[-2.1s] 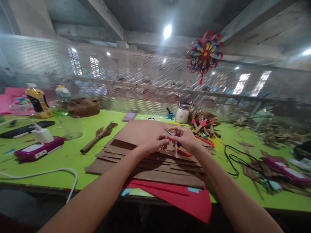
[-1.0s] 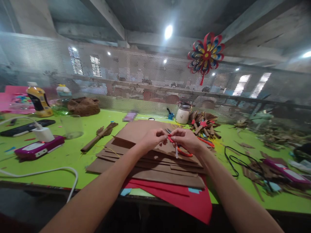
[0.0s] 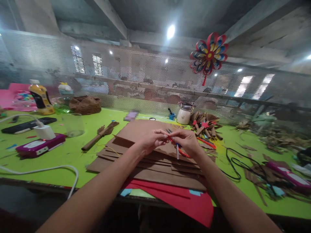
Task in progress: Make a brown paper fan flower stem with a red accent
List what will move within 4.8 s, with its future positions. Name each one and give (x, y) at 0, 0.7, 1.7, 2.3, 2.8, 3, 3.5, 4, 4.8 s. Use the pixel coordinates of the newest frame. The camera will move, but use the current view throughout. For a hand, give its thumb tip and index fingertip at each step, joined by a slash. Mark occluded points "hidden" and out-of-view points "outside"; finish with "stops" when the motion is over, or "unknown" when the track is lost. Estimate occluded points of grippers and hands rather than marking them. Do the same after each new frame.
left hand: (169, 137)/(168, 137) (169, 134)/(167, 136) (168, 135)/(167, 135) (169, 136)/(169, 142) (172, 140)/(171, 144) (172, 140)/(171, 144) (170, 141)/(170, 144) (171, 142)/(169, 144) (172, 140)/(167, 145)
right hand: (171, 138)/(169, 137) (172, 135)/(169, 135) (171, 134)/(171, 130) (169, 138)/(168, 137) (172, 136)/(170, 131) stops

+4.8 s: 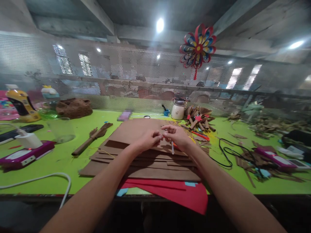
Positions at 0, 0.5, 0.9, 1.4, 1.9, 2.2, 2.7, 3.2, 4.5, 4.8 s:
small folded red paper piece: (162, 135) (162, 133) (162, 133) (157, 124) (147, 119) (144, 119) (148, 126) (145, 125) (148, 123) (149, 124)
blue hot glue gun: (170, 140) (170, 140) (170, 140) (170, 140) (170, 136) (170, 136) (180, 122) (185, 91) (157, 118) (156, 121)
left hand: (165, 137)/(162, 142) (164, 134)/(160, 139) (164, 134)/(162, 138) (158, 128)/(155, 130) (149, 122)/(148, 125) (146, 121)/(145, 123) (149, 130)/(148, 131) (147, 128)/(146, 129) (149, 126)/(149, 128) (150, 126)/(150, 129)
right hand: (163, 134)/(162, 129) (162, 134)/(161, 127) (163, 134)/(162, 127) (176, 120)/(179, 126) (179, 141)/(179, 141) (178, 139)/(176, 139) (184, 127)/(182, 126) (189, 97)/(190, 95) (160, 123)/(161, 121) (160, 125)/(160, 122)

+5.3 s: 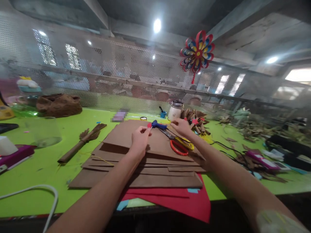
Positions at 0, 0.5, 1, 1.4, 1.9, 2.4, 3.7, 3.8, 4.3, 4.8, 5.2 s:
small folded red paper piece: (149, 126) (149, 126) (150, 128) (151, 128) (150, 130) (150, 124) (160, 125) stops
scissors with red and yellow handles: (177, 141) (179, 142) (180, 143) (183, 144) (188, 148) (188, 121) (172, 143) stops
left hand: (151, 129)/(150, 131) (151, 130)/(150, 132) (152, 131)/(151, 133) (152, 132)/(152, 134) (152, 133)/(151, 136) (152, 127)/(151, 130) (163, 130)/(160, 131) stops

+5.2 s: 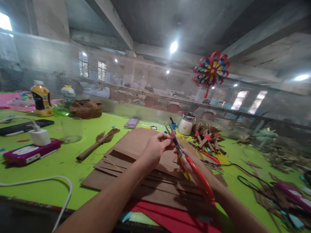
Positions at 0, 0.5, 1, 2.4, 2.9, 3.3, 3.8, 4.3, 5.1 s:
small folded red paper piece: (172, 136) (172, 136) (172, 137) (166, 136) (165, 141) (164, 145) (180, 149) stops
scissors with red and yellow handles: (183, 155) (183, 155) (183, 154) (190, 153) (196, 156) (184, 165) (186, 169) stops
left hand: (174, 139)/(170, 140) (174, 140)/(170, 140) (173, 140)/(170, 141) (168, 138)/(165, 139) (175, 170)/(170, 169) (169, 142)/(166, 143) (179, 151)/(178, 152) (185, 157)/(182, 157) (183, 154)/(179, 155)
right hand: (181, 159)/(176, 155) (182, 159)/(176, 155) (183, 159)/(176, 157) (188, 157)/(187, 151) (200, 159)/(194, 152) (187, 168)/(182, 160) (182, 154)/(176, 151) (181, 154)/(180, 153) (183, 151)/(178, 153)

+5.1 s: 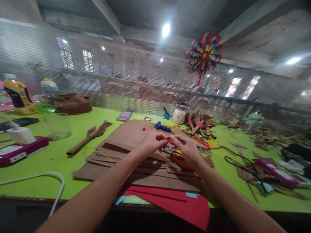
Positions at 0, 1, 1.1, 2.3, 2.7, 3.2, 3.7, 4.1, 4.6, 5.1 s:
small folded red paper piece: (169, 139) (168, 138) (167, 137) (167, 140) (168, 142) (169, 142) (170, 143) (171, 144) stops
right hand: (171, 140)/(168, 141) (171, 141)/(169, 143) (169, 142)/(168, 142) (170, 143)/(170, 146) (172, 143)/(170, 146) stops

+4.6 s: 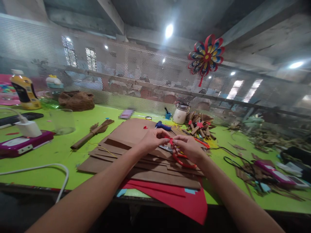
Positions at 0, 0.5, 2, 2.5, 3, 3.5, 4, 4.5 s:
small folded red paper piece: (171, 141) (172, 142) (170, 140) (170, 142) (177, 138) (178, 136) (182, 129) (185, 123)
left hand: (172, 141)/(170, 139) (173, 142)/(171, 140) (170, 142)/(169, 143) (171, 147)/(169, 148) (169, 153)/(165, 156) (167, 156)/(165, 158) (165, 159)/(166, 160) (165, 158)/(165, 159)
right hand: (173, 142)/(171, 144) (173, 143)/(172, 144) (174, 144)/(171, 134) (173, 141)/(173, 142) (178, 136)/(178, 137) (174, 137)/(175, 140) (143, 125)/(144, 124) (183, 123)/(182, 125)

